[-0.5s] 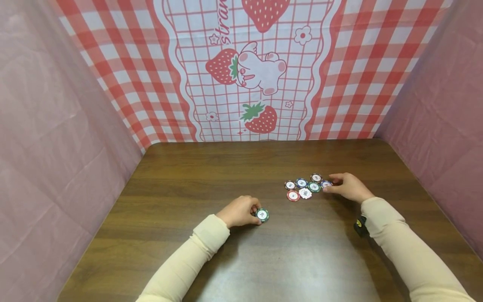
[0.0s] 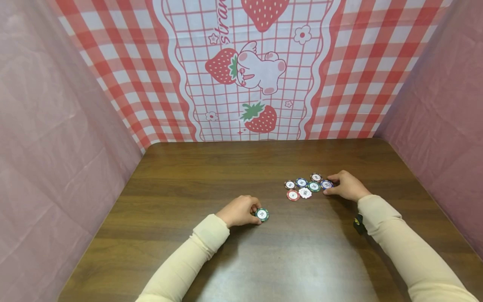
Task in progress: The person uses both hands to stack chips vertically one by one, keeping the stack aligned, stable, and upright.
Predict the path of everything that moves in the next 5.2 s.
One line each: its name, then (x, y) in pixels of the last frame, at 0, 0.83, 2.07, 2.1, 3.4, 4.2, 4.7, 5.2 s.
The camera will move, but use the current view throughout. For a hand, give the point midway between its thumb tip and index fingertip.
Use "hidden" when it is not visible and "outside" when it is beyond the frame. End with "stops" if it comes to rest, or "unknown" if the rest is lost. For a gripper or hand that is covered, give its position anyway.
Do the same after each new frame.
blue poker chip: (327, 185) (326, 185) (328, 181) (328, 181) (299, 179) (279, 192) (271, 199) (267, 206)
right hand: (329, 184) (328, 186) (330, 181) (330, 181) (303, 179) (282, 192) (275, 200) (270, 207)

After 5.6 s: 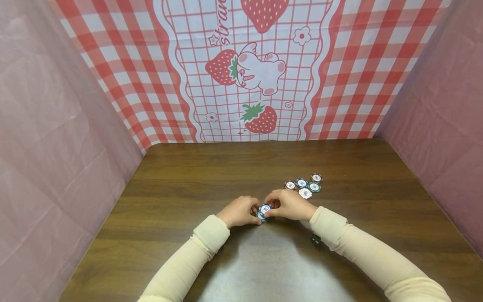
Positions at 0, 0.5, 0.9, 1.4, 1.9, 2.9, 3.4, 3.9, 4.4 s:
right hand: (269, 210) (266, 212) (266, 212) (266, 213) (266, 214) (277, 196) (290, 184) (297, 186) (299, 191)

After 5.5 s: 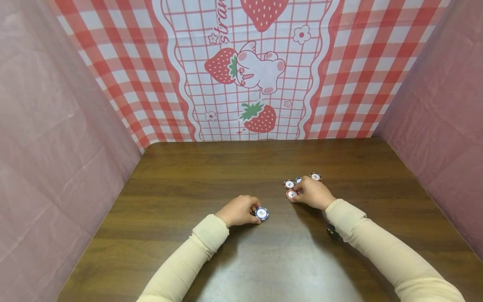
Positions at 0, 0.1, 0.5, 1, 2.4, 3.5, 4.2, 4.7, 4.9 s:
red poker chip: (291, 195) (291, 194) (291, 195) (290, 191) (270, 196) (263, 209) stops
right hand: (295, 198) (295, 198) (296, 198) (295, 192) (275, 197) (267, 209) stops

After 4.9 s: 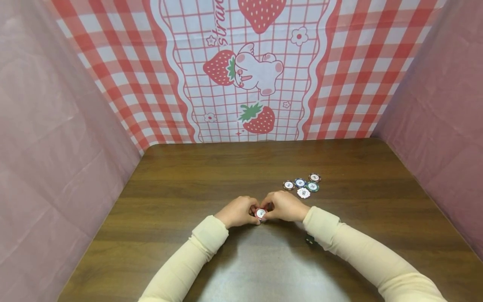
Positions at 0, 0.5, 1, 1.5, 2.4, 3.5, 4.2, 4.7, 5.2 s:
right hand: (265, 213) (267, 210) (277, 195) (291, 188) (310, 188) (308, 196) (307, 196) (308, 196) (307, 192)

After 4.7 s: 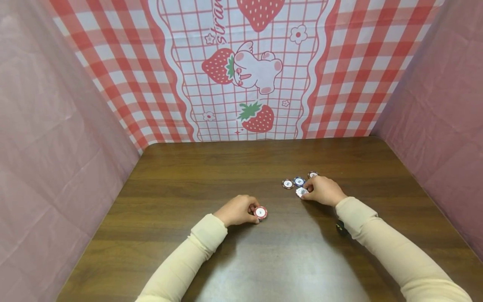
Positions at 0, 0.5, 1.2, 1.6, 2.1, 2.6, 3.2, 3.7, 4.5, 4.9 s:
white poker chip: (302, 192) (302, 189) (290, 184) (280, 186) (267, 193) (261, 199) (260, 206) (259, 210) stops
right hand: (307, 195) (306, 191) (295, 186) (285, 188) (272, 194) (266, 200) (266, 206) (265, 210) stops

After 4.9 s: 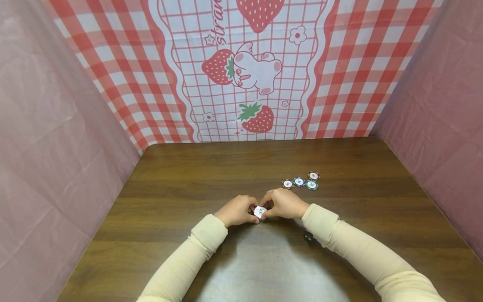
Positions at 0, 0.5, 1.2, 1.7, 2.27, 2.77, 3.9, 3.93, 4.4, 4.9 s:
right hand: (265, 212) (265, 211) (275, 191) (295, 179) (313, 175) (317, 177) (313, 183) stops

